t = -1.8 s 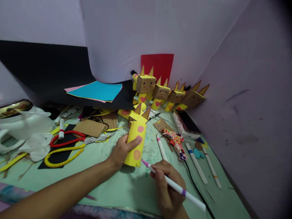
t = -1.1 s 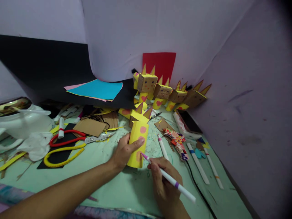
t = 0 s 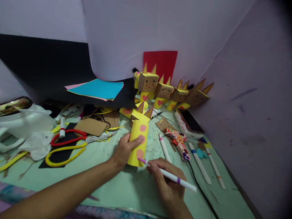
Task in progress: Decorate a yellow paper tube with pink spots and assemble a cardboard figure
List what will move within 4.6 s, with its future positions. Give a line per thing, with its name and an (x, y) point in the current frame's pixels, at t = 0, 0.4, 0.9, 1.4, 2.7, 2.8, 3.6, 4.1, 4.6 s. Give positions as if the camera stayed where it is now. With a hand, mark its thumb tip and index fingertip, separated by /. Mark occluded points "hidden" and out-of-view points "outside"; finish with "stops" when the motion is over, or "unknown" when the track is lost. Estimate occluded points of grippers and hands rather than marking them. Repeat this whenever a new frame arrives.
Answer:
white marker with pink tip and purple band: (168, 175) (166, 174) (169, 173) (167, 173) (167, 180) (167, 180) (171, 175) (168, 176) (185, 161)
right hand: (151, 163)/(146, 167) (151, 163)/(145, 164) (152, 163)/(146, 164) (153, 164)/(147, 164) (151, 169)/(146, 170) (151, 169)/(146, 170) (157, 163)/(151, 168) (154, 166)/(148, 168) (176, 149)/(167, 147)

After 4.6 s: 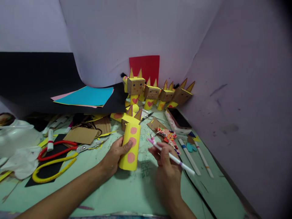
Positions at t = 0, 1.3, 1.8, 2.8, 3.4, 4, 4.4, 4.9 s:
white marker with pink tip and purple band: (172, 157) (165, 160) (158, 157) (158, 158) (158, 158) (157, 158) (160, 157) (161, 156)
left hand: (137, 140)/(136, 140) (136, 158)/(137, 143) stops
right hand: (162, 148)/(155, 146) (150, 153)/(146, 152) (146, 151)/(142, 148) (146, 153)/(141, 151) (146, 152)/(141, 151) (147, 152)/(141, 149) (149, 151)/(143, 150) (148, 150)/(143, 148)

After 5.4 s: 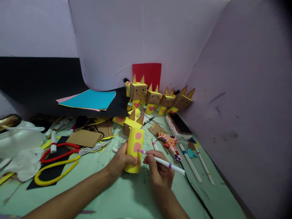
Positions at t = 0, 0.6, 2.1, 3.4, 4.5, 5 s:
yellow paper tube with pink spots: (134, 150) (134, 150) (133, 152) (137, 157) stops
white marker with pink tip and purple band: (162, 162) (162, 162) (152, 154) (168, 155) (165, 154) (165, 155)
left hand: (137, 163)/(138, 146) (137, 163)/(138, 147) (136, 150)/(139, 142) (141, 157)/(143, 149) stops
right hand: (149, 156)/(144, 155) (150, 157)/(145, 157) (142, 146)/(143, 139) (157, 147)/(151, 148) (153, 148)/(149, 147) (153, 149)/(149, 147)

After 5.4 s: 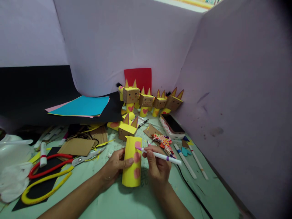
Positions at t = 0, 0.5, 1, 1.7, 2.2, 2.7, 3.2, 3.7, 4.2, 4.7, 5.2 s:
yellow paper tube with pink spots: (132, 162) (132, 161) (132, 161) (132, 161) (132, 162) (132, 162) (132, 162) (132, 161) (131, 161) (126, 153) (124, 149)
white marker with pink tip and purple band: (159, 156) (161, 155) (161, 154) (163, 154) (161, 154) (160, 156) (160, 157) (161, 156) (165, 153) (161, 155) (145, 160)
left hand: (136, 161)/(138, 154) (136, 160)/(138, 152) (136, 160)/(138, 153) (136, 160)/(138, 152) (136, 161)/(139, 152) (136, 161)/(138, 154) (136, 161)/(137, 153) (136, 160)/(137, 152) (135, 159)/(137, 152) (126, 151)/(129, 144) (126, 147)/(130, 141)
right hand: (148, 151)/(144, 152) (151, 149)/(146, 152) (151, 149)/(145, 152) (152, 148)/(148, 148) (151, 149)/(146, 149) (149, 151)/(144, 153) (148, 151)/(144, 153) (150, 150)/(145, 153) (155, 148)/(150, 150) (152, 147)/(150, 142) (134, 158)/(136, 148)

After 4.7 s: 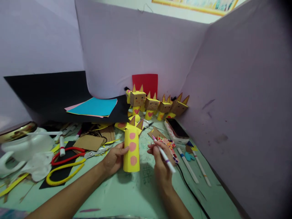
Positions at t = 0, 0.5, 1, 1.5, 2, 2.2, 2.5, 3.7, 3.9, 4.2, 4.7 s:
white marker with pink tip and purple band: (164, 155) (149, 158) (147, 158) (164, 157) (159, 157) (158, 157) (158, 156) (158, 156) (160, 155) (163, 155) (156, 157)
right hand: (155, 146)/(154, 143) (139, 155)/(141, 146) (140, 153)/(141, 147) (155, 153)/(150, 149) (148, 153)/(145, 149) (147, 153)/(144, 148) (148, 153)/(144, 151) (147, 152)/(143, 149) (151, 151)/(146, 149) (154, 151)/(148, 150) (147, 154)/(143, 152)

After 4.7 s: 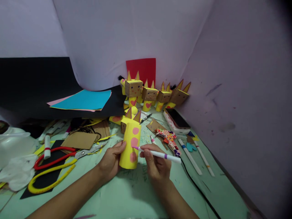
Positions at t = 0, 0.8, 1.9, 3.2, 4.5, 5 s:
white marker with pink tip and purple band: (157, 154) (161, 151) (163, 151) (165, 146) (156, 155) (157, 155)
right hand: (145, 150)/(140, 149) (149, 147)/(145, 146) (151, 146)/(146, 145) (158, 142)/(151, 143) (146, 153)/(140, 154) (145, 153)/(140, 153)

